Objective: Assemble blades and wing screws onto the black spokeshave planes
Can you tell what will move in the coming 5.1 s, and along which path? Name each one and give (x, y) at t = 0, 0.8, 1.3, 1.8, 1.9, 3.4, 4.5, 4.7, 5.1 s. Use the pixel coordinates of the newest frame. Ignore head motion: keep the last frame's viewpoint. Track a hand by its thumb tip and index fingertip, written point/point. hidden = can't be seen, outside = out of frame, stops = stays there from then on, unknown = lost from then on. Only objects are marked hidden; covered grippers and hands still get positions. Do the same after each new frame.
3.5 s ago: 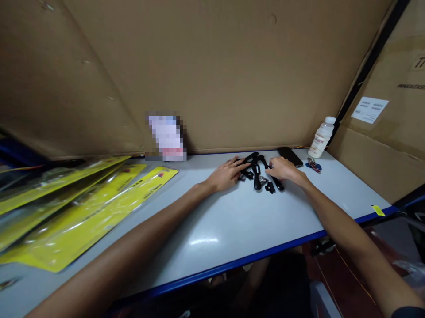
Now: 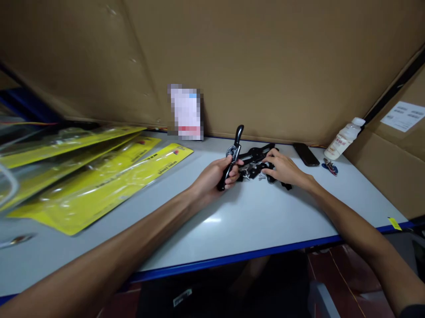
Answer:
black spokeshave plane: (233, 156) (234, 156) (234, 157) (236, 158) (237, 158) (249, 179) (240, 173) stops
slotted steel blade: hidden hidden hidden (274, 179) (274, 178) (247, 177) (239, 171) stops
black cap iron: (287, 185) (286, 181) (291, 174) (289, 166) (289, 166) (289, 166) (294, 173) stops
left hand: (232, 158)/(241, 163) (233, 154)/(234, 173) (236, 155)/(237, 178) (239, 156)/(236, 176) (239, 156)/(236, 176) (249, 175)/(247, 193) (244, 171)/(232, 190) (244, 171)/(236, 188) (244, 169)/(236, 189)
right hand: (265, 170)/(262, 164) (284, 188)/(289, 180) (289, 178)/(292, 174) (278, 174)/(281, 171) (272, 179)/(280, 175) (252, 180)/(254, 186) (295, 179)/(295, 173) (295, 180)/(293, 173) (294, 177)/(297, 171)

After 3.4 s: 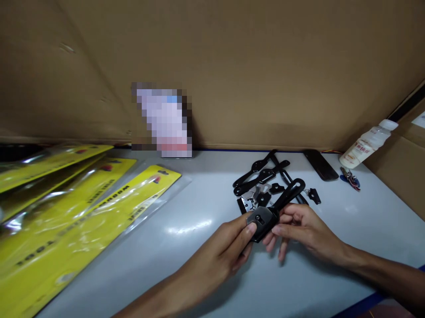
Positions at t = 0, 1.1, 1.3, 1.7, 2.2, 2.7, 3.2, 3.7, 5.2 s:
black spokeshave plane: (263, 223) (249, 213) (252, 213) (254, 213) (256, 213) (251, 218) (257, 218) (259, 230) (260, 224)
slotted steel blade: (259, 219) (247, 209) (249, 209) (252, 208) (253, 208) hidden hidden hidden hidden
black cap iron: (314, 196) (312, 193) (312, 193) (315, 191) (286, 206) (251, 215) (253, 214) (258, 225) (256, 220)
left hand: (264, 222)/(261, 244) (255, 211)/(240, 240) (255, 210)/(245, 236) (255, 210)/(244, 234) (258, 211)/(246, 234) (257, 207)/(247, 231) (257, 214)/(250, 238) (259, 221)/(253, 244) (259, 219)/(248, 243)
right hand: (270, 230)/(269, 231) (312, 199)/(311, 191) (312, 199)/(309, 190) (312, 199)/(314, 188) (289, 199)/(296, 199) (254, 202)/(259, 209) (260, 239)/(253, 193) (263, 247)/(249, 207) (267, 236)/(257, 202)

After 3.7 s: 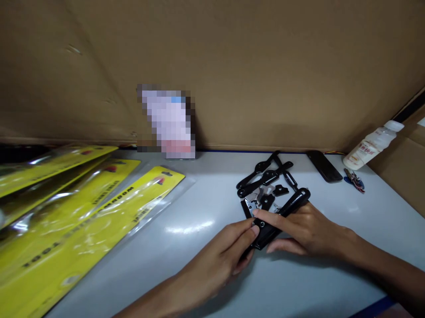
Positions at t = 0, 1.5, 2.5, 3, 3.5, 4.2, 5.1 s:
black spokeshave plane: (265, 232) (265, 227) (258, 215) (263, 223) (268, 231) (267, 230) (272, 241)
black cap iron: (264, 228) (261, 224) (254, 212) (259, 220) (264, 228) (263, 228) (267, 237)
silver wing screw: hidden hidden (305, 188) (311, 186) (268, 218) (260, 220) (269, 231)
left hand: (264, 223)/(259, 246) (265, 222)/(254, 246) (255, 211)/(245, 237) (261, 218)/(253, 241) (266, 225)/(259, 241) (266, 226)/(262, 234) (269, 233)/(265, 246)
right hand: (269, 250)/(255, 209) (273, 239)/(262, 204) (306, 192)/(307, 192) (309, 188)/(310, 187) (270, 216)/(268, 220) (271, 222)/(262, 225) (270, 235)/(272, 232)

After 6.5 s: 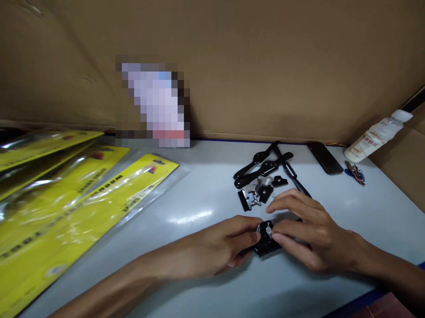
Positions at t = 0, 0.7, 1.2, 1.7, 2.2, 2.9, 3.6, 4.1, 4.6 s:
black spokeshave plane: (267, 242) (266, 244) (267, 245) (267, 247) (269, 268) (269, 271) (268, 268) (257, 222) (214, 169)
black cap iron: (267, 236) (266, 238) (267, 238) (267, 241) (269, 263) (269, 266) (268, 264) (256, 219) (214, 167)
silver wing screw: (269, 230) (266, 232) (268, 232) (268, 235) (269, 256) (270, 259) (269, 258) (256, 212) (215, 165)
left hand: (269, 236)/(264, 247) (267, 237)/(263, 249) (264, 237)/(266, 247) (266, 241)/(264, 251) (261, 261)/(257, 281) (259, 262)/(259, 277) (261, 261)/(262, 284) (249, 223)/(255, 220) (208, 178)/(211, 165)
right hand: (276, 233)/(276, 241) (276, 232)/(268, 234) (279, 232)/(277, 240) (280, 234)/(279, 246) (276, 264)/(260, 255) (275, 271)/(262, 262) (270, 272)/(266, 258) (314, 167)/(314, 185) (294, 173)/(302, 184)

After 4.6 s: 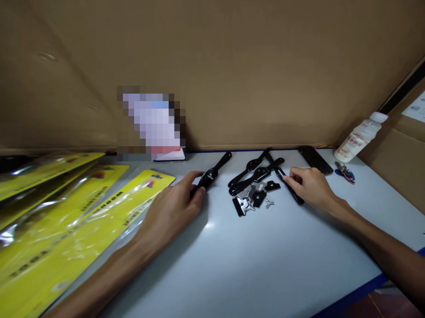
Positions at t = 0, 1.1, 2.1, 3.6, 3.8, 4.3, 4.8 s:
black spokeshave plane: (209, 178) (211, 169) stops
black spokeshave plane: (260, 175) (263, 171) (226, 186) (218, 190) (216, 189) (212, 188) (220, 192)
black cap iron: (208, 177) (210, 168) stops
black cap iron: (259, 198) (259, 198) (259, 198) (259, 198) (257, 198) (272, 207) (274, 208)
silver wing screw: (209, 175) hidden (209, 165) stops
left hand: (203, 188)/(206, 176) (207, 172)/(209, 166) (229, 190)/(230, 211) (227, 190)/(234, 205) (224, 190)/(232, 206) (217, 194)/(227, 205) (225, 193)/(233, 212)
right hand: (285, 177)/(293, 186) (277, 148)/(287, 156) (270, 199)/(264, 199) (275, 180)/(270, 177) (262, 201)/(252, 196) (256, 209)/(252, 203) (265, 205)/(248, 195)

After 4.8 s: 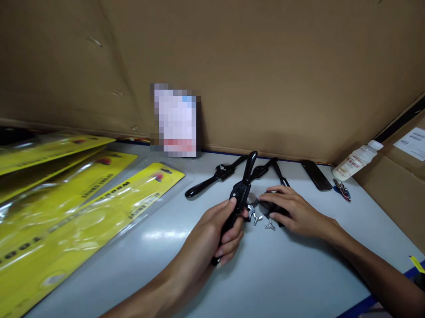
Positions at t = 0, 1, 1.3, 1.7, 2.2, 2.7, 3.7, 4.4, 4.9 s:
black spokeshave plane: (239, 196) (254, 208) (259, 215) (263, 220) (247, 208) stops
slotted steel blade: (265, 208) (282, 210) (272, 225) (260, 216) (244, 204) (244, 204) (246, 206) stops
black cap iron: (282, 200) (282, 200) (282, 200) (282, 200) (282, 200) (282, 200) (287, 201) (290, 209) (289, 200)
black cap iron: (282, 217) (290, 231) stops
left hand: (238, 197)/(246, 217) (258, 207)/(252, 234) (262, 212)/(254, 241) (267, 217)/(260, 241) (249, 204)/(244, 228) (246, 204)/(245, 228) (248, 206)/(248, 230) stops
right hand: (271, 214)/(255, 201) (269, 226)/(280, 225) (267, 232)/(272, 238) (267, 228)/(264, 230) (290, 184)/(290, 194) (286, 194)/(285, 196) (290, 208)/(282, 195) (288, 207)/(291, 204) (284, 206)/(287, 204)

